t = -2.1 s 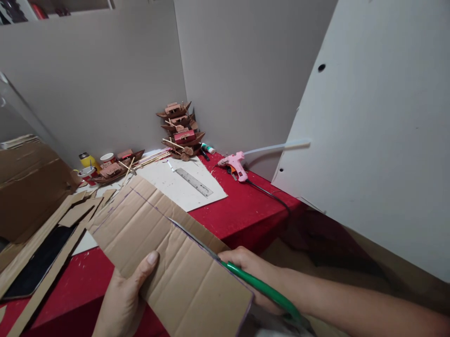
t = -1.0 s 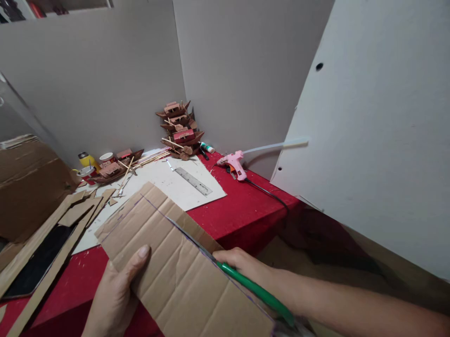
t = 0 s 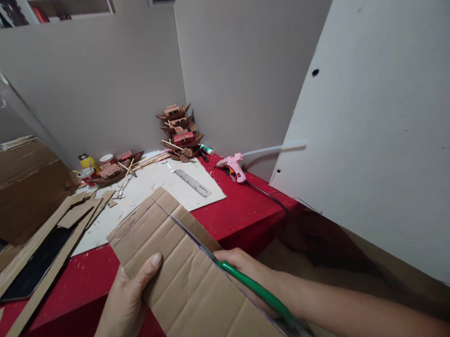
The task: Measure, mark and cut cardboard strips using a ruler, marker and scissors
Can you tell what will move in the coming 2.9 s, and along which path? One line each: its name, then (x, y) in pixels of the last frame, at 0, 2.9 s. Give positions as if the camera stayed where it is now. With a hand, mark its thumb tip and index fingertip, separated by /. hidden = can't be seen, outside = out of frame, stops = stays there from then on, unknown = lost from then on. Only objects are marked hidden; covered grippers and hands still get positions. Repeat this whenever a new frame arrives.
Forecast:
scissors with green and orange handles: (215, 260) (205, 239)
large rectangular cardboard piece: (183, 276) (95, 262)
left hand: (156, 255)/(142, 230) (136, 239)/(136, 234)
right hand: (210, 285)/(219, 291) (195, 244)/(214, 264)

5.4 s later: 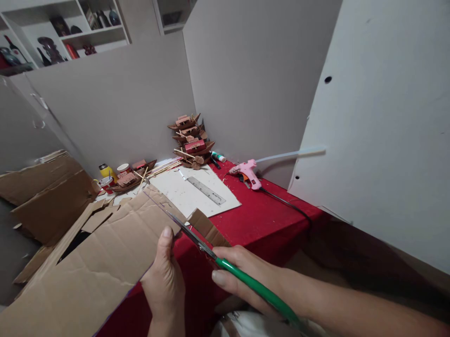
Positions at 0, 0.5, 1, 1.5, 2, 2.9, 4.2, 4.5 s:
scissors with green and orange handles: (211, 256) (210, 252) (208, 254) (209, 250) (207, 248) (204, 236) (204, 253) (207, 256)
large rectangular cardboard piece: hidden (65, 291) (59, 300) (69, 292) (70, 296) (124, 267) (101, 312) (112, 323)
right hand: (210, 277)/(219, 280) (208, 274)/(219, 280) (206, 275)/(215, 278) (204, 272)/(219, 278) (203, 268)/(220, 275) (203, 249)/(228, 268) (202, 267)/(226, 276) (202, 272)/(223, 279)

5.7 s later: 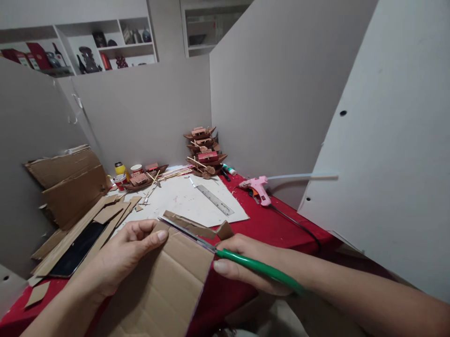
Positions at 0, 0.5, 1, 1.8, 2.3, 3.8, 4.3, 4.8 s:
scissors with green and orange handles: (216, 251) (220, 217) (222, 198) (286, 180) (322, 216) (168, 200) (166, 190) (168, 180)
large rectangular cardboard piece: (160, 286) (136, 271) (164, 230) stops
long bent cardboard strip: hidden (259, 281) (259, 281) (299, 288) (150, 154) (120, 154) hidden hidden
small cardboard offcut: hidden hidden hidden hidden (236, 261) (133, 222) (136, 210) (136, 210)
left hand: (170, 234)/(165, 248) (150, 216)/(147, 218) (158, 204)/(142, 193) (349, 312)/outside (208, 185)/(193, 204) (138, 174)/(135, 178) unknown

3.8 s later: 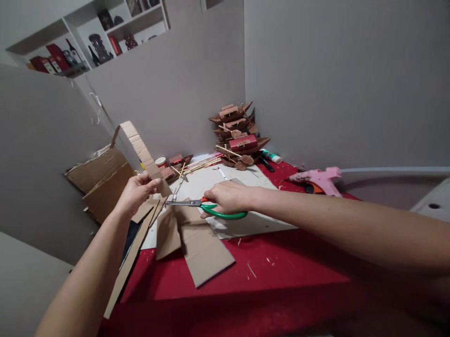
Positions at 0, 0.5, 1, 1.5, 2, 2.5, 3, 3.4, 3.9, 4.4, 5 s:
scissors with green and orange handles: (200, 203) (196, 190) (199, 181) (227, 192) (225, 196) (229, 189) (248, 178) (264, 167) (265, 152) (271, 160) (250, 172)
large rectangular cardboard piece: (202, 246) (202, 246) (202, 246) (202, 246) (203, 232) (210, 214) (229, 213) (228, 206) (230, 198) (202, 181) (188, 163)
small cardboard offcut: (167, 234) (169, 220) stops
right hand: (203, 216)/(213, 207) (195, 201)/(209, 197) (192, 188)/(211, 194) (221, 200)/(238, 210) (219, 210)/(228, 213) (222, 203)/(231, 202) (232, 196)/(240, 191) (241, 181)/(250, 181) (249, 168)/(255, 169) (249, 169)/(253, 170) (239, 184)/(244, 189)

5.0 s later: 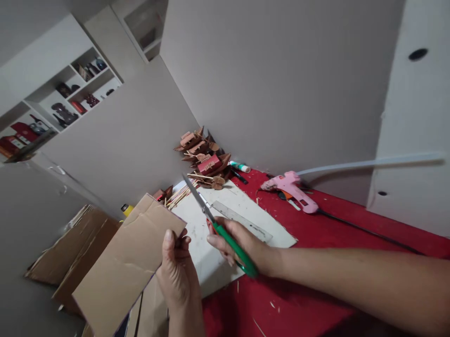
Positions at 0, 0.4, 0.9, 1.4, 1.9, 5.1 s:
scissors with green and orange handles: (212, 219) (188, 252) (190, 254) (190, 254) (193, 250) (217, 195)
large rectangular cardboard piece: (127, 265) (101, 287) (108, 282) (110, 278) (115, 277) (205, 245)
left hand: (170, 229)/(171, 232) (157, 241)/(152, 238) (160, 239)/(161, 240) (162, 237)/(161, 236) (167, 235)/(166, 234) unknown
right hand: (204, 242)/(214, 238) (207, 272)/(209, 266) (207, 278)/(215, 272) (206, 273)/(220, 272) (202, 272)/(221, 267) (211, 202)/(218, 199)

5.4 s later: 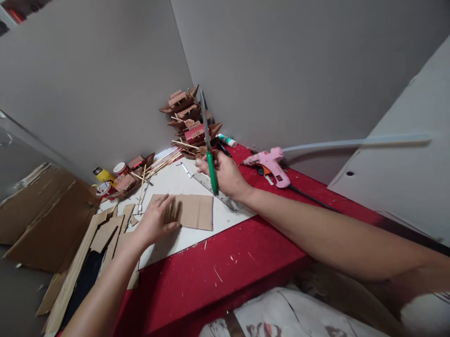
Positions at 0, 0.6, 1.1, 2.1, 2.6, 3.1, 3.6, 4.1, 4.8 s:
scissors with green and orange handles: (209, 151) (210, 145) (218, 145) (150, 223) (127, 223) (133, 229) (128, 220) stops
large rectangular cardboard piece: (183, 212) (186, 208) (172, 217) (186, 222) stops
white marker pen: (186, 169) (186, 169) (186, 169) (186, 169) (186, 169) (186, 169) (186, 169) (179, 174) (191, 195)
left hand: (176, 222)/(175, 197) (180, 218)/(176, 195) (177, 204)/(167, 209) (170, 216)/(182, 215) (135, 219)/(136, 236) (131, 224)/(123, 236) (180, 171)/(174, 169) (181, 170)/(178, 170) (194, 210)/(192, 217)
right hand: (195, 161)/(203, 161) (196, 161)/(203, 160) (193, 168)/(203, 168) (185, 235)/(186, 222) (184, 223)/(184, 225) (184, 232)/(194, 233) (184, 239)/(192, 236) (183, 221)/(189, 218) (191, 194)/(186, 192)

